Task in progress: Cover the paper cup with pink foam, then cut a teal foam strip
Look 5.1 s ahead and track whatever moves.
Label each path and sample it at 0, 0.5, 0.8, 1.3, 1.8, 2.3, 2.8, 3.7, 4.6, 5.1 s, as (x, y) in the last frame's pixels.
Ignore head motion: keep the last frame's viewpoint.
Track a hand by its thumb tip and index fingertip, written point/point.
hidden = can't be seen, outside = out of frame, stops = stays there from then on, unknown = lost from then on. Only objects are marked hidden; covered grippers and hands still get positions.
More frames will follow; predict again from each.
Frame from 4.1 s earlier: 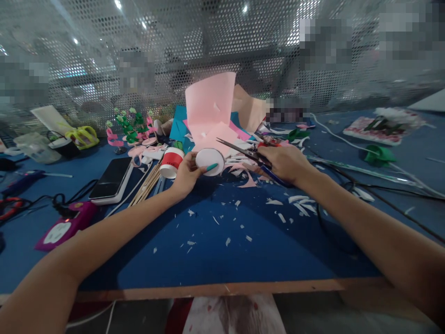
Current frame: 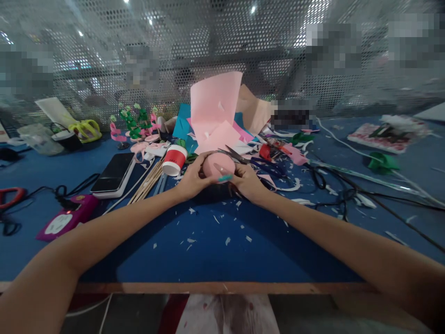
left hand: (222, 177)/(217, 152) (212, 162)/(215, 157) (210, 161)/(214, 157) (217, 166)/(215, 152) (224, 179)/(218, 155) (217, 168)/(228, 167) (223, 176)/(224, 159) (220, 176)/(217, 159) (223, 179)/(220, 164) (222, 179)/(223, 164)
right hand: (216, 171)/(222, 176) (215, 173)/(225, 182) (213, 180)/(219, 181) (212, 179)/(224, 190) (235, 153)/(215, 176) (228, 157)/(224, 183) (229, 159)/(219, 181) (226, 160)/(221, 184) stops

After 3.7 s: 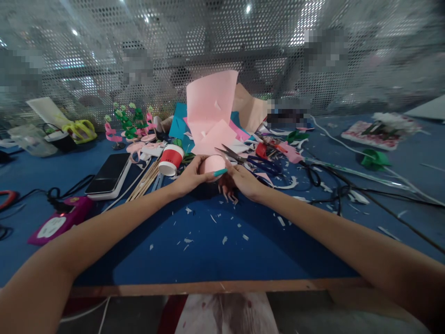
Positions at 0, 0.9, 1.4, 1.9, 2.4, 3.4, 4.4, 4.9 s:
round pink and white foam disc: (213, 165) (215, 168) (215, 168) (216, 168) (216, 168) (216, 168) (210, 165) (204, 160)
left hand: (217, 175)/(213, 159) (220, 178)/(216, 163) (218, 178)/(219, 163) (218, 176)/(220, 166) (218, 177)/(218, 169) (216, 180)/(216, 169) (217, 177)/(209, 160) (212, 167)/(204, 157)
right hand: (222, 159)/(218, 184) (221, 158)/(215, 183) (220, 159)/(214, 184) (222, 159)/(216, 184) (224, 159)/(220, 187) (225, 158)/(218, 185) (219, 159)/(220, 184) (263, 124)/(271, 126)

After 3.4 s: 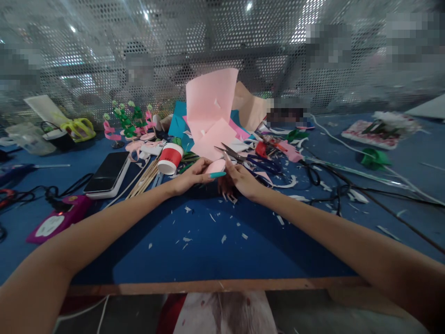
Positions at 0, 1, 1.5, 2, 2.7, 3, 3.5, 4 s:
round pink and white foam disc: (216, 167) (209, 164) (203, 159) (202, 157) (193, 154) stops
pink hot glue gun: (289, 151) (289, 151) (289, 152) (289, 152) (282, 128) (261, 135) (251, 140) (244, 145)
left hand: (216, 179)/(216, 167) (216, 176)/(208, 159) (211, 166)/(203, 156) (207, 163)/(201, 154) (201, 156)/(194, 153) stops
right hand: (224, 157)/(217, 184) (218, 157)/(219, 183) (263, 122)/(271, 125) (271, 139)/(280, 148) (269, 139)/(284, 129) (252, 149)/(262, 139) (243, 154)/(252, 144) (240, 158)/(245, 150)

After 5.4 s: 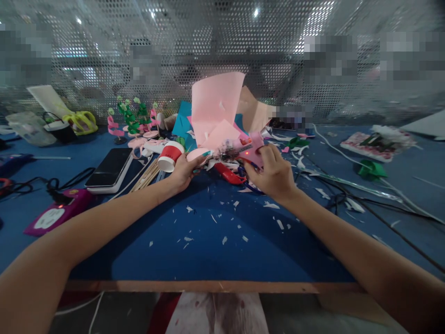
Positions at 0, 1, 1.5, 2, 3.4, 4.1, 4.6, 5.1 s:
round pink and white foam disc: (198, 154) (200, 155) (204, 158) (204, 157) (200, 156) (195, 155) (204, 156) (215, 181)
pink hot glue gun: (249, 149) (308, 139) (294, 155) stops
red utility knife: (228, 173) (228, 173) (228, 173) (228, 173) (228, 173) (236, 150) (254, 153) (256, 155)
left hand: (207, 157)/(203, 152) (205, 156)/(196, 148) (209, 158)/(199, 150) (207, 158)/(197, 151) (201, 155)/(194, 151) (198, 153)/(190, 151) (210, 164)/(198, 147) (217, 174)/(223, 170)
right hand: (246, 160)/(250, 158) (291, 145)/(309, 140) (257, 144)/(247, 155) (239, 160)/(231, 170) (241, 160)/(236, 161) (245, 158)/(243, 148) (258, 158)/(264, 153) (240, 164)/(244, 151)

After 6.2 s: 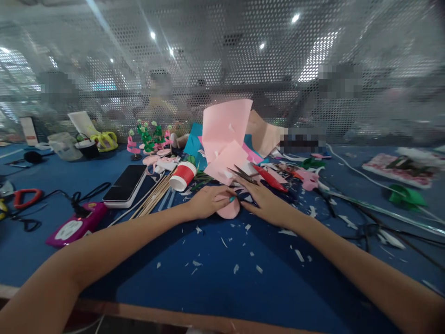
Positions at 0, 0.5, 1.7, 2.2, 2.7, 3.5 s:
left hand: (232, 201)/(238, 198) (233, 203)/(239, 200) (237, 206)/(239, 199) (235, 207)/(239, 202) (226, 194)/(224, 178) (217, 193)/(220, 179)
right hand: (240, 202)/(233, 178) (242, 202)/(232, 183) (242, 203)/(232, 186) (242, 202)/(234, 183) (240, 204)/(233, 184) (216, 169)/(234, 148)

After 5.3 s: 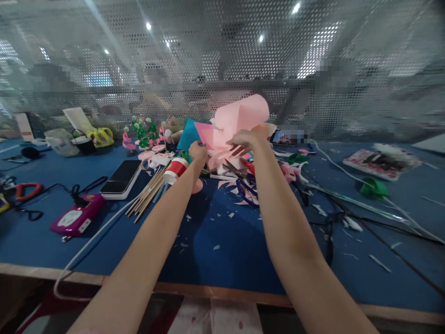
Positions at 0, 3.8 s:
teal foam sheet: (188, 135) (195, 106)
left hand: (205, 145)/(202, 143) (193, 120)/(195, 107)
right hand: (228, 145)/(228, 149) (218, 142)/(218, 124)

